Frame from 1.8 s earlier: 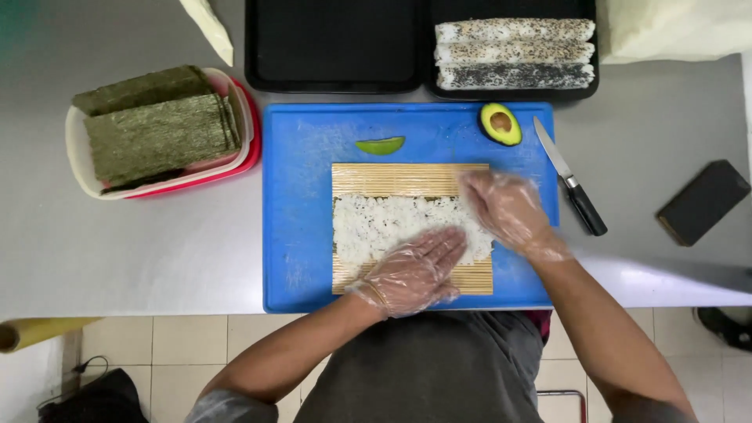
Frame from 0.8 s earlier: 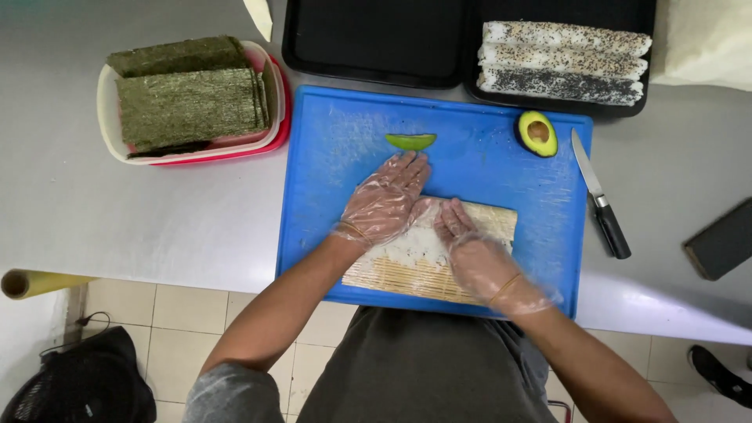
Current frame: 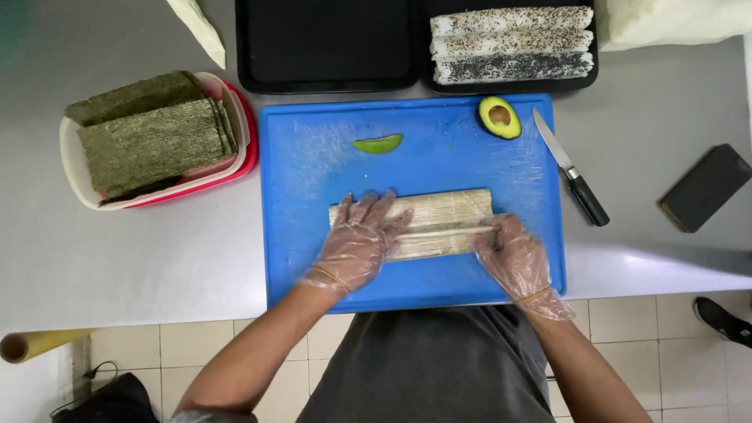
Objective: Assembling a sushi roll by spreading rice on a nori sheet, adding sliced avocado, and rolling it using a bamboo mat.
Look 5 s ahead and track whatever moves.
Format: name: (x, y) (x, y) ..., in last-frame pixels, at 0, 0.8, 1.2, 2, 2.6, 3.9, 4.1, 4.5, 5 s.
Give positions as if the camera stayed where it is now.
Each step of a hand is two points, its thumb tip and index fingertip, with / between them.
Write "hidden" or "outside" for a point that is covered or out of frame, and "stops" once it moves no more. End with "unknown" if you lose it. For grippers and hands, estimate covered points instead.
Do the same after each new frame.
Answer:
piping bag of cream cheese: (197, 26) (197, 26) (197, 26) (197, 26) (197, 26) (197, 26) (197, 26) (197, 26) outside
left hand: (395, 245)/(405, 215) (415, 218)/(386, 170) (437, 221)/(408, 162) (321, 208)/(326, 219) (373, 224)/(358, 199) (399, 236)/(357, 190) (372, 215)/(352, 186) outside/(219, 18) (186, 1)/(179, 11)
right hand: (472, 237)/(489, 228) (401, 242)/(416, 192) (438, 211)/(425, 177) (494, 222)/(499, 211) (442, 227)/(449, 189) (427, 231)/(449, 181) (385, 231)/(383, 181) (445, 216)/(479, 164) (533, 209)/(560, 181)

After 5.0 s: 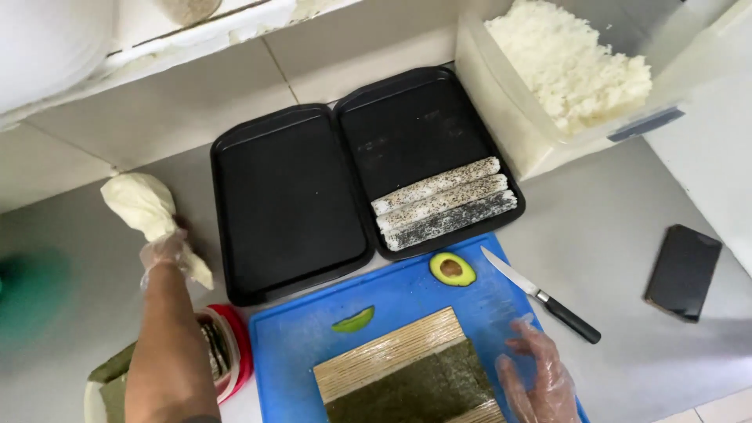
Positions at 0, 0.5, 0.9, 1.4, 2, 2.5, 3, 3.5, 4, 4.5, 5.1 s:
piping bag of cream cheese: (148, 214) (165, 244) (376, 366) outside (297, 370) (294, 309) (405, 320) (405, 330) (423, 319) (508, 298) (579, 279)
left hand: (184, 242)/(181, 248) (157, 249)/(153, 247) outside outside (408, 375)/(388, 314) (407, 333)/(400, 321) (391, 399)/(379, 392) (390, 395)/(372, 404) (393, 395)/(389, 375) (451, 356)/(445, 356) (513, 339)/(508, 334)
right hand: (504, 363)/(518, 327) (445, 376)/(443, 348) (409, 382)/(339, 307) outside/(311, 376) outside/(297, 343) outside/(317, 326) (359, 366)/(419, 295) (386, 375)/(428, 322) (406, 370)/(449, 318) (484, 345)/(560, 302) (551, 331)/(651, 295)

